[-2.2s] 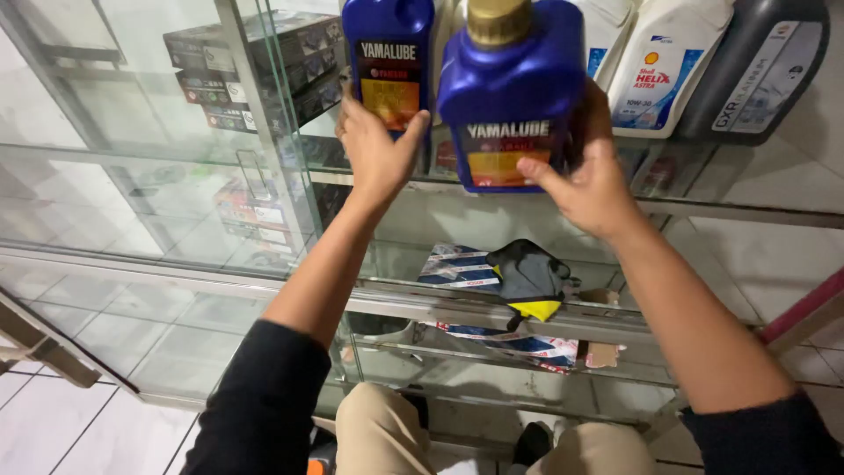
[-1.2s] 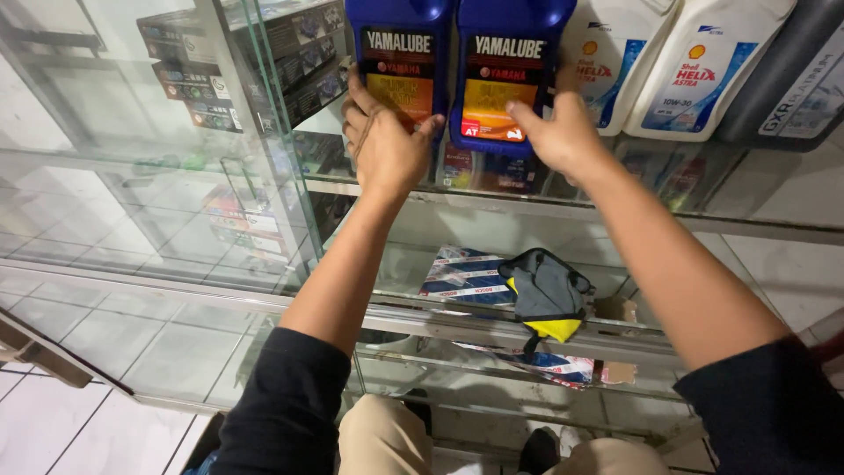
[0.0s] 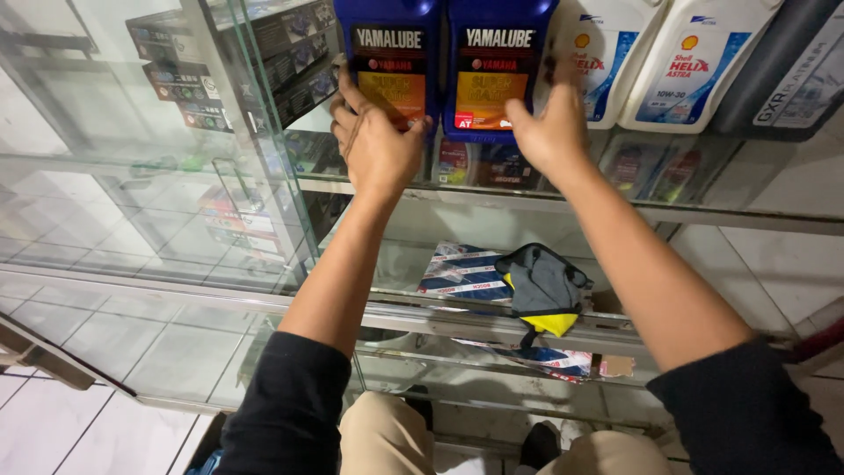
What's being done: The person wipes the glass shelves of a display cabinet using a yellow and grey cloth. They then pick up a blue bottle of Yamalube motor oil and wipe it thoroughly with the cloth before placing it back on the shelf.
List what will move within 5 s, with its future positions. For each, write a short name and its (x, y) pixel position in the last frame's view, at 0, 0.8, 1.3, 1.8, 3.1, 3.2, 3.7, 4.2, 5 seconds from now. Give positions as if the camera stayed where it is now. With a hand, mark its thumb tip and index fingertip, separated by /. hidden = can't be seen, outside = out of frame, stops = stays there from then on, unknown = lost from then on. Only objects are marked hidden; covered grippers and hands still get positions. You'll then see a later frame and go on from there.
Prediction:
blue Yamalube motor oil bottle: (493, 63) (488, 85) (486, 117) stops
yellow and grey cloth: (543, 289) (543, 289) (543, 289) (543, 289) (400, 254) (427, 255) (686, 270) (550, 265) (647, 271)
left hand: (428, 122)/(334, 67) (432, 127)/(333, 81) (432, 121)/(321, 72) (408, 269)/(390, 249) (402, 266)/(370, 243) (424, 266)/(393, 249) (497, 269)/(470, 234) (494, 270)/(468, 235) (506, 272)/(485, 234)
right hand: (516, 101)/(552, 53) (518, 137)/(537, 109) (565, 131)/(567, 100) (534, 286)/(528, 259) (391, 306)/(378, 269) (419, 289)/(411, 254) (635, 267)/(634, 276) (518, 285)/(514, 262) (608, 273)/(604, 278)

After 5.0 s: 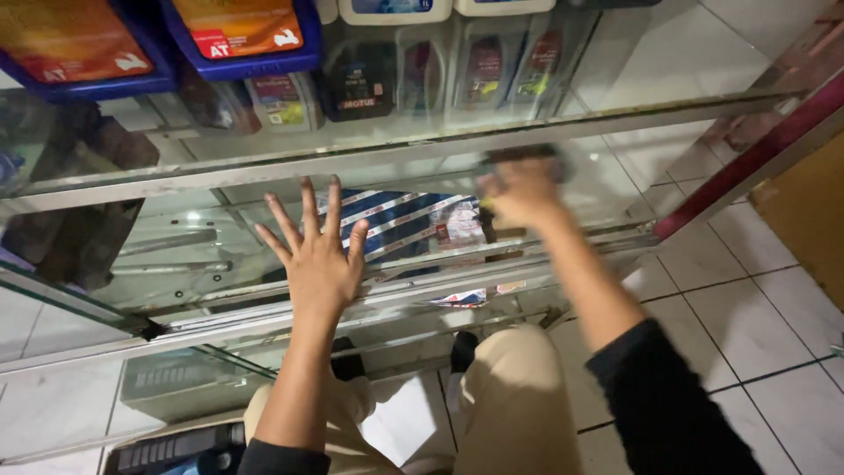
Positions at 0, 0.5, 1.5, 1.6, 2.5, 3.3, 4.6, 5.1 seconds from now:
yellow and grey cloth: (522, 172) (528, 175) (362, 173) (338, 173) (314, 239) (300, 215) (480, 226) (766, 16)
left hand: (364, 221)/(328, 177) (339, 249)/(314, 195) (249, 242)/(188, 214) (245, 238)/(175, 214) (232, 241)/(172, 209) (285, 233)/(254, 200) (404, 223)/(361, 186) (379, 237)/(367, 203)
right hand: (486, 180)/(486, 183) (516, 195)/(521, 175) (364, 204)/(374, 187) (328, 208)/(342, 206) (323, 269)/(321, 249) (288, 258)/(272, 226) (484, 232)/(478, 202) outside

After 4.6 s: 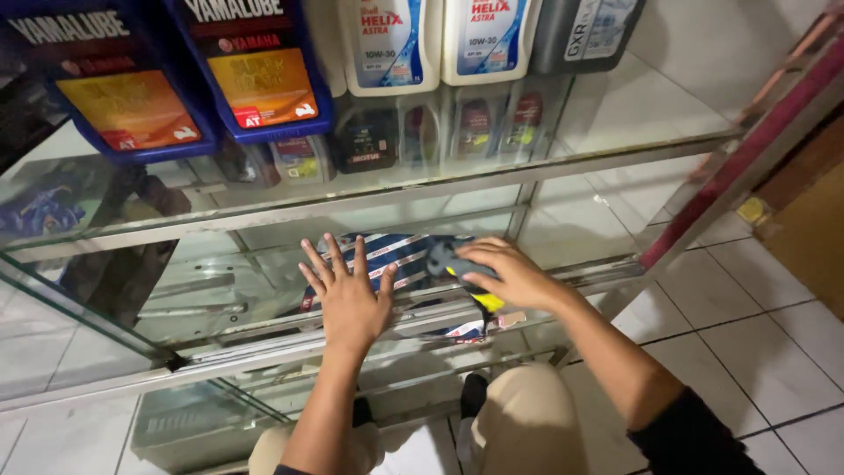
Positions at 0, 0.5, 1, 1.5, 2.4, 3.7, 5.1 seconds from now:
yellow and grey cloth: (462, 268) (666, 90) (448, 139) (580, 121) (374, 175) (467, 143) (569, 141)
left hand: (392, 266)/(355, 235) (367, 278)/(355, 248) (239, 115)/(181, 48) (281, 129)/(195, 50) (154, 142)/(45, 69) (343, 187)/(323, 160) (405, 148)/(363, 62)
right hand: (467, 274)/(462, 247) (670, 67)/(698, 39) (441, 149)/(473, 147) (567, 117)/(598, 101) (379, 224)/(363, 170) (443, 142)/(472, 134) (555, 126)/(561, 105)

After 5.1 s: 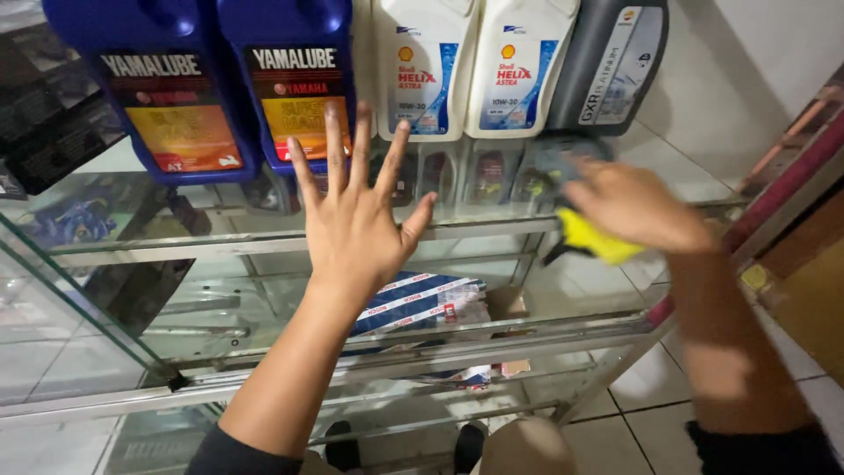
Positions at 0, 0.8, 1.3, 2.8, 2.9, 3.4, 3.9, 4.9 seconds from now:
yellow and grey cloth: (583, 198) (638, 185) (657, 209) (155, 210) (120, 221) (401, 240) (441, 199) (453, 204)
left hand: (434, 194)/(404, 117) (417, 197)/(409, 122) (229, 177)/(132, 113) (190, 314)/(112, 225) (242, 312)/(179, 239) (252, 226)/(239, 191) (338, 187)/(286, 121) (354, 176)/(304, 109)
right hand: (571, 183)/(576, 164) (630, 165)/(645, 189) (650, 197)/(671, 179) (196, 261)/(176, 225) (142, 272)/(114, 225) (392, 222)/(398, 205) (414, 182)/(452, 187) (428, 193)/(447, 166)

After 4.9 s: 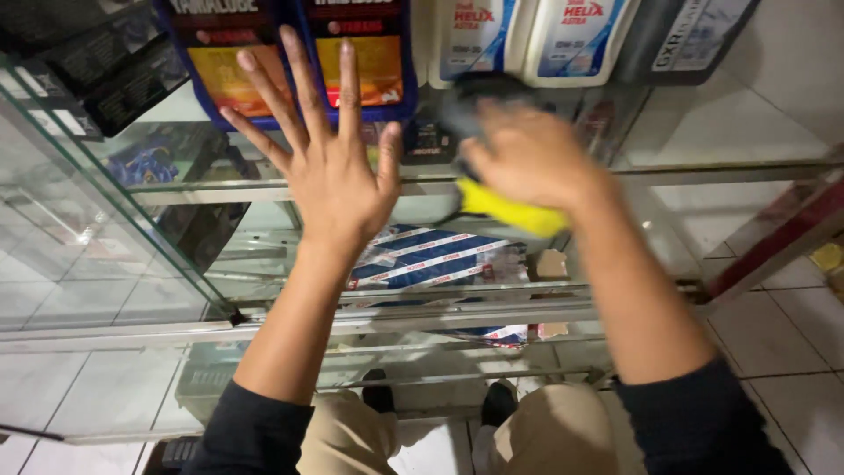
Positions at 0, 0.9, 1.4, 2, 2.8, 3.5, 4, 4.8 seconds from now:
yellow and grey cloth: (494, 156) (599, 154) (657, 160) (741, 174) (600, 255) (409, 281) (560, 234) (373, 250)
left hand: (394, 118)/(345, 42) (496, 130)/(471, 46) (487, 137)/(467, 38) (470, 193)/(470, 128) (359, 257)/(334, 235) (365, 254)/(337, 227) (312, 261)/(279, 234) (311, 259)/(274, 232)
right hand: (469, 142)/(490, 116) (563, 146)/(588, 156) (633, 133)/(650, 103) (758, 155)/(779, 155) (553, 224)/(555, 190) (393, 284)/(391, 238) (552, 217)/(556, 225) (345, 239)/(350, 198)

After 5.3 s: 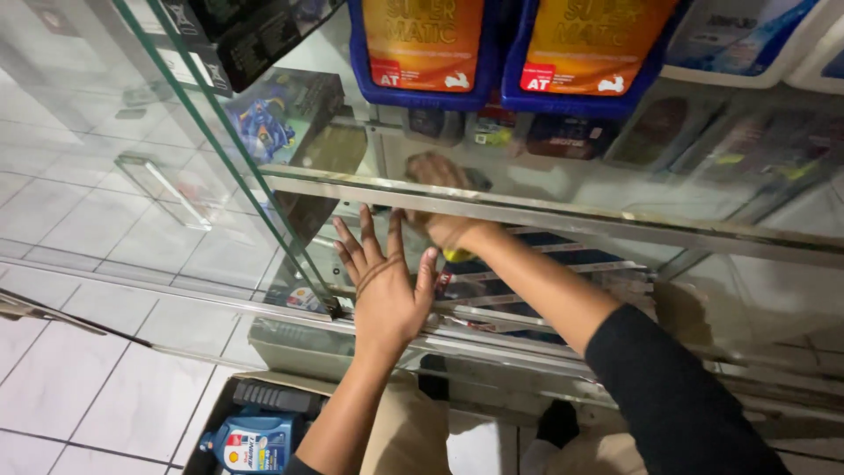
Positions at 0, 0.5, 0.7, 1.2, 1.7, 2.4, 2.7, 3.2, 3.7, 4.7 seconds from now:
yellow and grey cloth: (448, 224) (421, 195) (412, 228) (541, 244) (546, 295) (711, 269) (677, 308) (760, 281) (753, 332) (762, 295)
left hand: (433, 251)/(390, 209) (426, 246)/(387, 206) (428, 248)/(389, 206) (510, 262)/(475, 217) (539, 270)/(500, 214) (546, 267)/(503, 212) (586, 268)/(543, 209) (663, 289)/(613, 235) (664, 290)/(618, 235) (468, 278)/(419, 235)
right hand: (406, 203)/(413, 165) (390, 198)/(392, 158) (379, 268)/(354, 229) (513, 235)/(522, 226) (512, 288)/(500, 245) (664, 223)/(692, 202) (626, 294)/(656, 254) (701, 250)/(713, 208) (711, 325)/(744, 284) (728, 277)/(766, 251)

